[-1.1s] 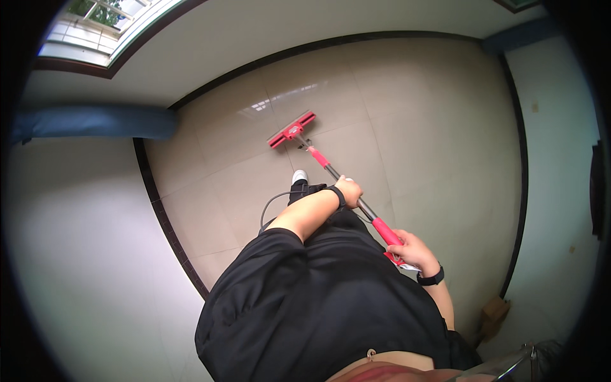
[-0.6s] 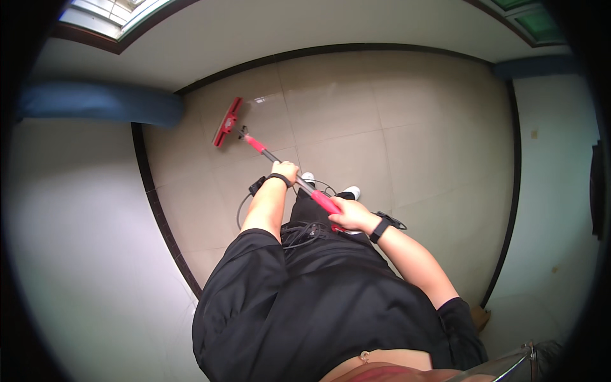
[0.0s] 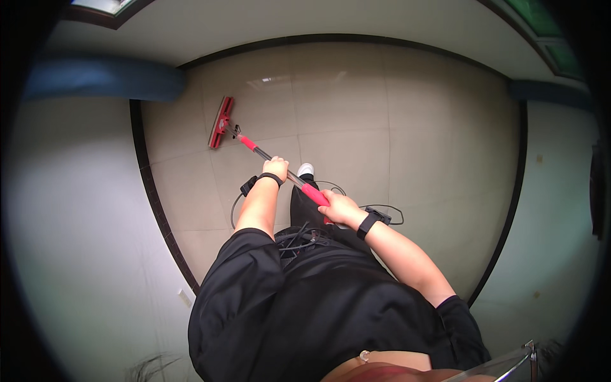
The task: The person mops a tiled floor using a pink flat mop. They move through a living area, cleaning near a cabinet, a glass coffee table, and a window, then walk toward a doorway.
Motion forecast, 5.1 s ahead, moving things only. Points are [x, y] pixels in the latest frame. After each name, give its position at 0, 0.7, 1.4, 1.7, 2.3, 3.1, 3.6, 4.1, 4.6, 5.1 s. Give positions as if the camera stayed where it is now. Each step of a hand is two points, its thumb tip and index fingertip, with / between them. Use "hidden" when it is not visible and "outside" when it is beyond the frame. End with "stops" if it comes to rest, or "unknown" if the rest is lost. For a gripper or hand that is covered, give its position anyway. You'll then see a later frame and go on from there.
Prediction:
pink flat mop: [266, 157] [153, 214] [141, 211] [202, 171] [269, 144] [355, 131] [382, 139] [405, 194] [414, 204] [404, 218]
left hand: [286, 171]/[284, 167] [184, 235]/[188, 228] [148, 205]/[153, 202] [196, 173]/[197, 170] [246, 149]/[245, 149] [322, 135]/[319, 136] [356, 159]/[354, 160] [378, 188]/[377, 189] [389, 192]/[386, 192] [384, 203]/[381, 204]
right hand: [321, 208]/[325, 196] [187, 298]/[196, 287] [146, 262]/[155, 248] [225, 207]/[231, 196] [321, 167]/[318, 164] [405, 152]/[399, 151] [417, 201]/[410, 199] [436, 226]/[430, 225] [439, 228]/[435, 229] [424, 241]/[419, 242]

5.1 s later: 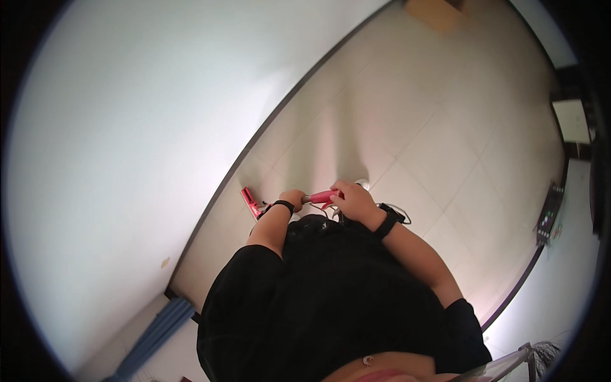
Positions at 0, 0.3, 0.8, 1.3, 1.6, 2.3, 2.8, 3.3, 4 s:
pink flat mop: [305, 199] [270, 174] [245, 78] [208, 6] outside outside outside outside outside
left hand: [298, 205]/[300, 203] [269, 183]/[271, 180] [244, 100]/[245, 100] [207, 30]/[209, 31] [207, 4]/[209, 4] outside outside outside outside
right hand: [332, 196]/[334, 189] [281, 169]/[286, 164] [250, 55]/[255, 55] outside outside outside outside outside outside

